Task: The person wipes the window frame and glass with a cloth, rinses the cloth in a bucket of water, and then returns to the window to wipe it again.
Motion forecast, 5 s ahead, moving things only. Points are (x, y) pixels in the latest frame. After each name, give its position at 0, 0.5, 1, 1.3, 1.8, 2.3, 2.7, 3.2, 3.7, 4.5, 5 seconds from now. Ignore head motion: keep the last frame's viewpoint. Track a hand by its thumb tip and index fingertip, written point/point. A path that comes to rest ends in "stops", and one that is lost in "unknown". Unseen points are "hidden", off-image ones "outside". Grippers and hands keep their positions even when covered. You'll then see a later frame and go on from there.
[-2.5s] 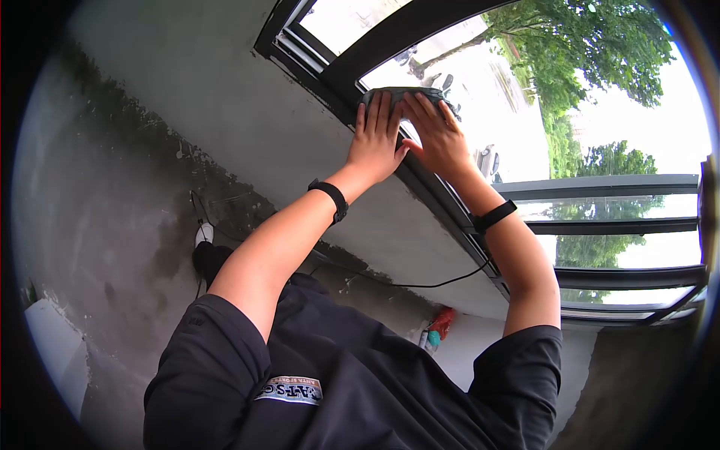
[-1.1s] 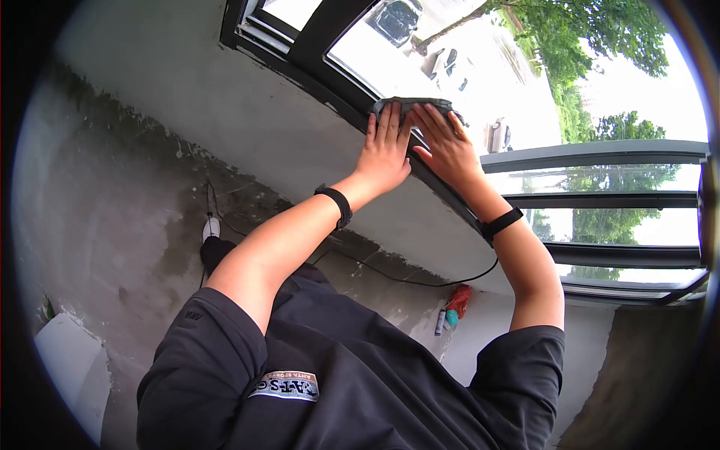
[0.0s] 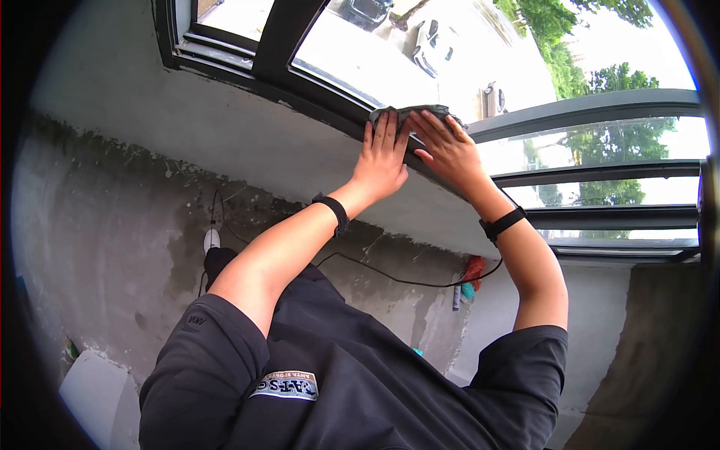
dark grey-green cloth: (409, 115) (415, 121) (417, 111) (419, 97) (442, 59) (496, 25) (540, 10) outside hidden hidden hidden
left hand: (404, 165)/(405, 119) (398, 164)/(406, 126) (382, 137)/(407, 113) (375, 121)/(410, 100) (389, 90)/(434, 61) (431, 56)/(489, 31) (477, 40)/(534, 12) (533, 3)/outside unknown
right hand: (419, 150)/(412, 118) (415, 151)/(413, 122) (396, 137)/(416, 112) (387, 120)/(415, 97) (401, 83)/(442, 60) (442, 47)/(497, 28) (481, 22)/(542, 14) outside unknown

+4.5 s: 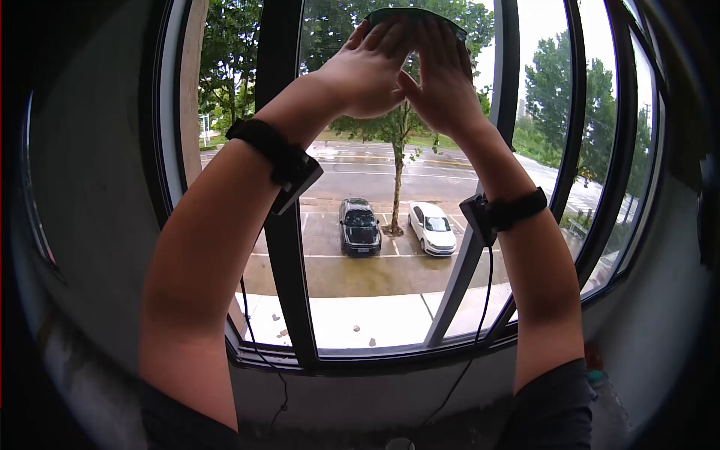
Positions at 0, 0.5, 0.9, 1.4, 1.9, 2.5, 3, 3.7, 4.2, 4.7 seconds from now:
dark grey-green cloth: (414, 21) outside outside outside outside (470, 0) (491, 11) hidden hidden (507, 87)
left hand: (406, 84)/(417, 26) (404, 45)/outside (412, 31)/outside (418, 35)/outside (453, 32)/outside (483, 49)/outside unknown
right hand: (394, 71)/(419, 20) (392, 24)/outside (395, 13)/outside unknown

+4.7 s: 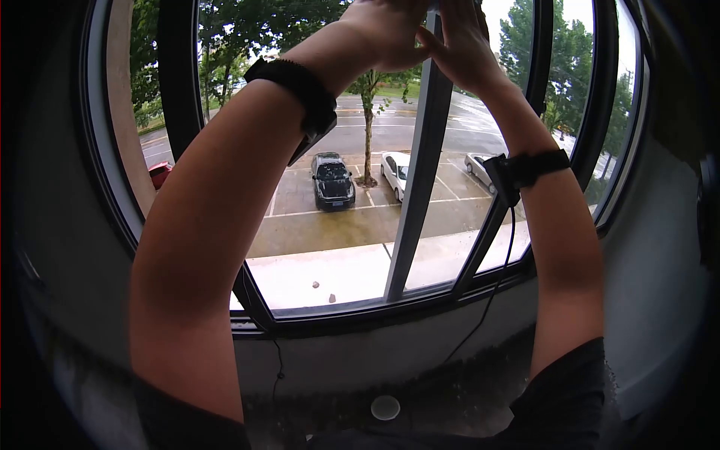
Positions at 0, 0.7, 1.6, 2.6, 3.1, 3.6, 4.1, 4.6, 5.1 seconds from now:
dark grey-green cloth: (433, 3) (428, 41) (417, 157) (394, 265) (387, 291) (390, 294) (407, 293) (432, 283) (431, 283)
left hand: (430, 40)/outside (423, 114)/(435, 54) (401, 214)/(415, 167) (381, 305)/(388, 273) (379, 326)/(382, 298) (384, 332)/(386, 301) (402, 333)/(403, 301) (425, 323)/(431, 292) (421, 320)/(427, 292)
right hand: (417, 27)/outside (408, 100)/(436, 44) (399, 204)/(424, 156) (384, 295)/(396, 265) (380, 315)/(388, 291) (384, 320)/(390, 295) (405, 317)/(407, 293) (429, 307)/(433, 285) (426, 308)/(432, 284)

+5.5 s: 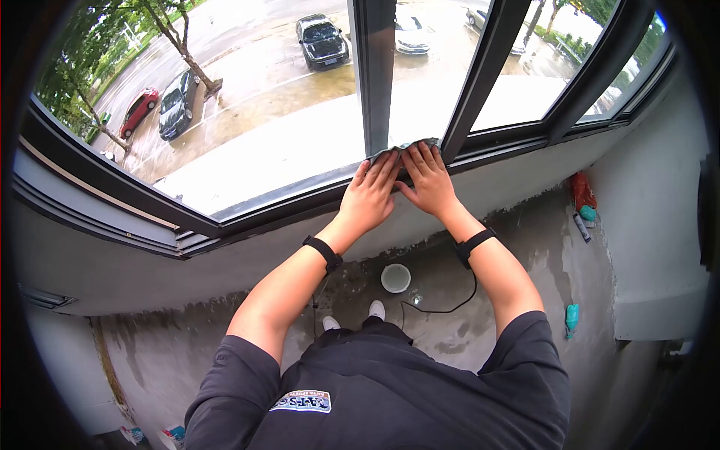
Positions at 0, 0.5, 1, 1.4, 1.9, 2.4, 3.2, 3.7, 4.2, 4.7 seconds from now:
dark grey-green cloth: (404, 151) (395, 109) (376, 24) outside hidden hidden hidden hidden hidden hidden
left hand: (390, 198)/(395, 161) (385, 168)/(387, 123) (369, 113)/(369, 47) (372, 52)/outside unknown
right hand: (399, 182)/(402, 152) (386, 151)/(394, 110) (365, 90)/(379, 25) unknown

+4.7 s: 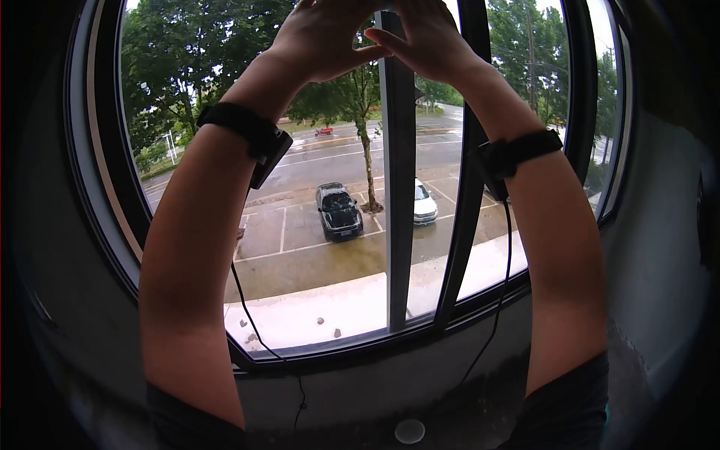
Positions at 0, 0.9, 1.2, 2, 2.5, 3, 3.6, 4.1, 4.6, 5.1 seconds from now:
dark grey-green cloth: hidden (424, 33) (427, 54) (429, 135) (425, 217) (417, 282) (411, 320) (387, 331) (342, 344) (298, 351)
black-framed sliding window pane: (298, 118) (298, 118) (298, 118) (298, 118) (298, 118) (298, 118) (298, 118) (299, 195) (280, 223) (244, 109)
right hand: (369, 29)/outside (409, 79)/(437, 22) (404, 110)/(434, 49) (409, 194)/(437, 134) (409, 263)/(429, 218) (404, 314)/(417, 282) (395, 343)/(413, 319) (371, 357)/(387, 328) (338, 369)/(344, 341) (303, 375)/(297, 351)

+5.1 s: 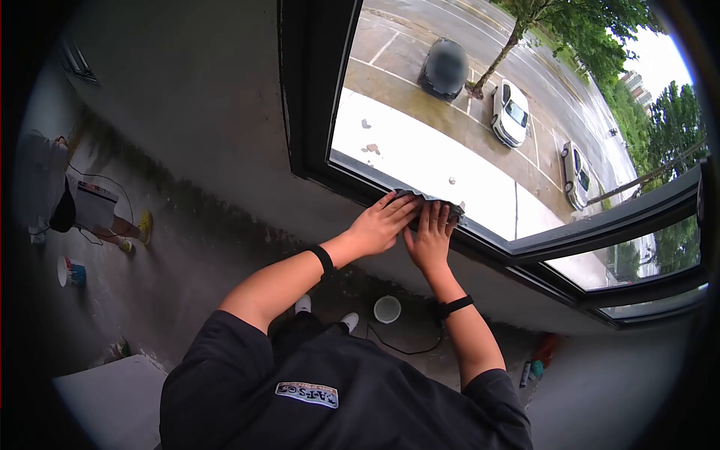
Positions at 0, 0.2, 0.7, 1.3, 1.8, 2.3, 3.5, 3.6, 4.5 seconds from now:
dark grey-green cloth: (428, 204) (405, 191) (370, 142) (406, 50) outside hidden hidden hidden (479, 200)
left hand: (396, 233)/(416, 208) (378, 225)/(391, 196) (364, 200)/(355, 153) (419, 163)/(384, 86) (504, 53)/outside unknown
right hand: (404, 227)/(426, 203) (389, 218)/(400, 188) (361, 180)/(352, 142) (398, 129)/(365, 68) outside unknown

